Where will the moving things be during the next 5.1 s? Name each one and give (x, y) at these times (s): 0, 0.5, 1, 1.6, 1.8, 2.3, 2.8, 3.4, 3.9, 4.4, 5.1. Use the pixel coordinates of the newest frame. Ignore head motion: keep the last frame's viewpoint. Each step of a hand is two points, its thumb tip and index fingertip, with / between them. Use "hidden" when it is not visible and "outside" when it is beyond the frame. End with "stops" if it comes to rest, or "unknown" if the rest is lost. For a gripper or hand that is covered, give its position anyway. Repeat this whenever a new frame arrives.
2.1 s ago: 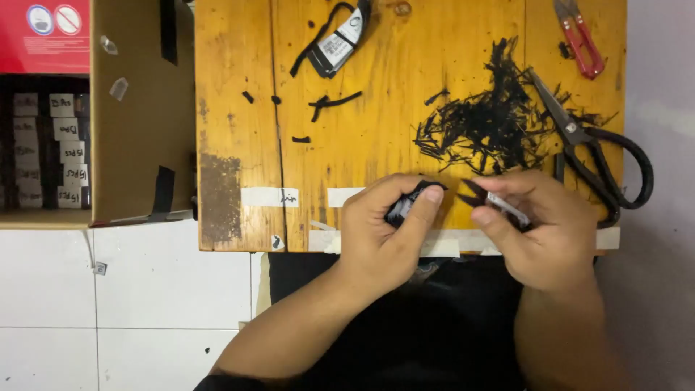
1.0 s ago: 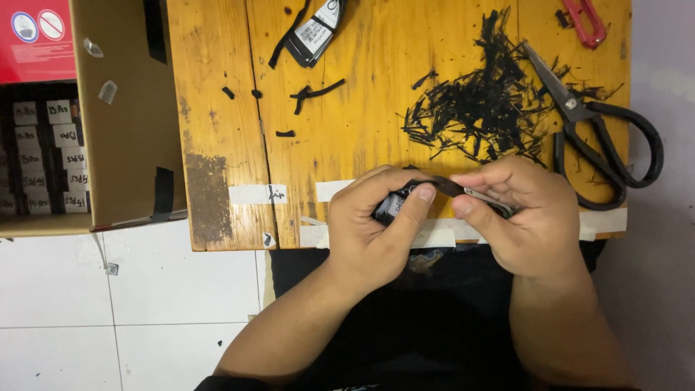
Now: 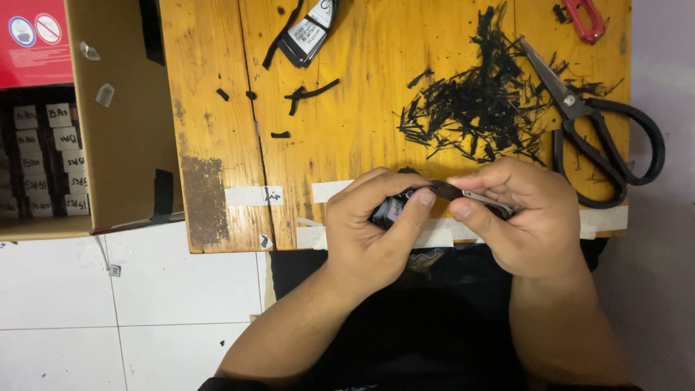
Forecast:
left hand: (429, 192)/(433, 188) (427, 191)/(430, 189) (419, 190)/(423, 186) (415, 185)/(422, 189) (415, 185)/(423, 189) (413, 184)/(420, 185) (416, 185)/(426, 182) (423, 189)/(432, 186) (420, 188)/(429, 185) (428, 192)/(440, 188) (427, 192)/(441, 188)

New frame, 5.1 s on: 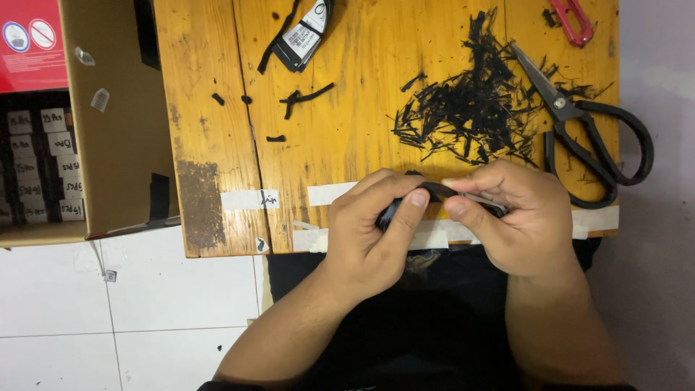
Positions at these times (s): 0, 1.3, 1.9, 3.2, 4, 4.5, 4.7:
stack of black printed fabric labels: (395, 205) (399, 207) (402, 206) (410, 202) (406, 208) (381, 187) (376, 185)
silver thread snips with black blades: (463, 195) (463, 196) (492, 182) (496, 198) (494, 201) (455, 184) (455, 186)
left hand: (421, 195)/(435, 191) (424, 195)/(438, 193) (422, 212)/(419, 221) (411, 210)/(413, 196) (428, 204)/(438, 201) (402, 179)/(413, 182) (397, 176)/(410, 177)
right hand: (446, 203)/(452, 189) (446, 202)/(451, 188) (439, 195)/(448, 181) (444, 195)/(450, 197) (446, 200)/(449, 197) (456, 189)/(441, 179) (443, 197)/(447, 170)

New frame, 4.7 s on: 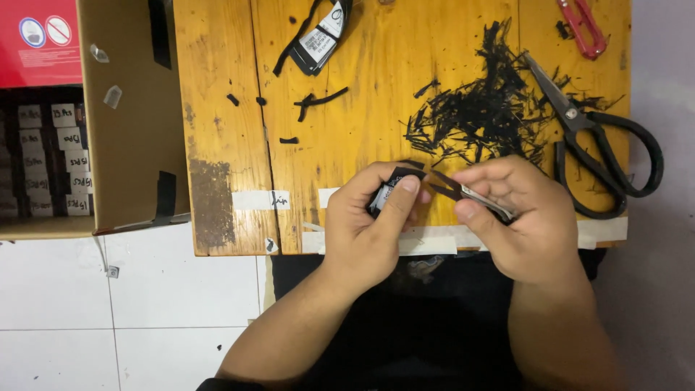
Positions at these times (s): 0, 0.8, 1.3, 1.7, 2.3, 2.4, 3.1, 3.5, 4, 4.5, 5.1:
stack of black printed fabric labels: (391, 190) (397, 198) (398, 199) (398, 198) (395, 196) (395, 196) (393, 194) (395, 200) stops
left hand: (413, 182)/(425, 182) (425, 191)/(436, 188) (426, 190)/(438, 191) (427, 189)/(439, 192) (418, 187)/(434, 196) (418, 187)/(434, 196) (415, 186)/(434, 197) (420, 187)/(437, 199) (426, 191)/(445, 196) (425, 192)/(444, 203) (421, 190)/(439, 201)
right hand: (456, 204)/(460, 177) (454, 209)/(459, 188) (454, 209)/(460, 190) stops

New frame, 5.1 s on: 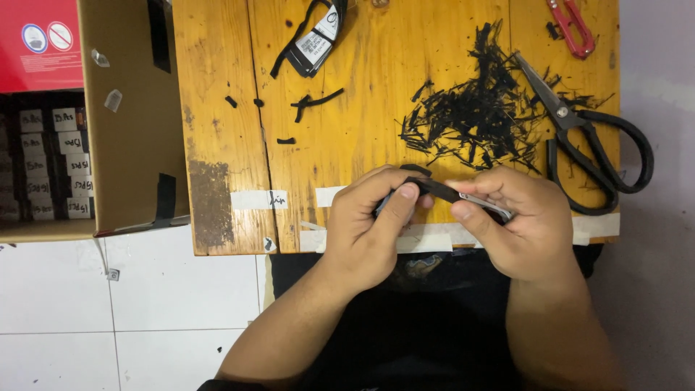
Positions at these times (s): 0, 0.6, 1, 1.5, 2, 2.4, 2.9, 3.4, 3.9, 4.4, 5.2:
stack of black printed fabric labels: (392, 195) (398, 201) (400, 201) (401, 198) (401, 198) (405, 200) (409, 201) (409, 200) (410, 205) (418, 215) (392, 193)
silver thread snips with black blades: (465, 198) (465, 198) (464, 199) (466, 199) (466, 199) (467, 201) (467, 201) (467, 200) (485, 180) (488, 198) (469, 188)
left hand: (414, 186)/(432, 197) (424, 191)/(442, 196) (424, 193)/(442, 200) (419, 192)/(440, 201) (420, 191)/(440, 196) (425, 194)/(444, 198) (431, 195)/(445, 206) (431, 195)/(443, 212) (432, 212)/(425, 217) (435, 229)/(432, 235) (411, 190)/(411, 179)
right hand: (454, 207)/(458, 189) (454, 208)/(459, 192) (454, 206)/(458, 195) (455, 206)/(456, 193) (456, 206)/(456, 193) (455, 208)/(457, 194) (455, 208)/(457, 192) (454, 205)/(457, 192) (473, 183)/(473, 160) (446, 202)/(453, 199) (471, 194)/(439, 183)

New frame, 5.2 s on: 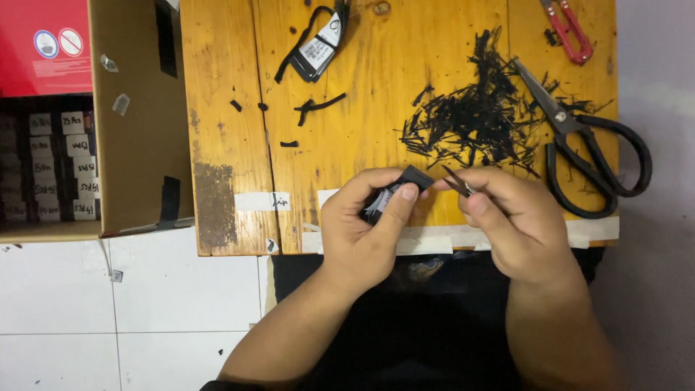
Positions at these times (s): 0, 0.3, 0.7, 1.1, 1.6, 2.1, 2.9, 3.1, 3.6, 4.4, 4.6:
silver thread snips with black blades: (468, 190) (459, 196) stops
right hand: (469, 196)/(439, 185) (456, 199)/(431, 194) (453, 202)/(433, 195) (448, 201)/(434, 199) (445, 204)/(434, 199) (444, 204)/(436, 201) (446, 204)/(440, 205) (445, 203)/(439, 204) stops

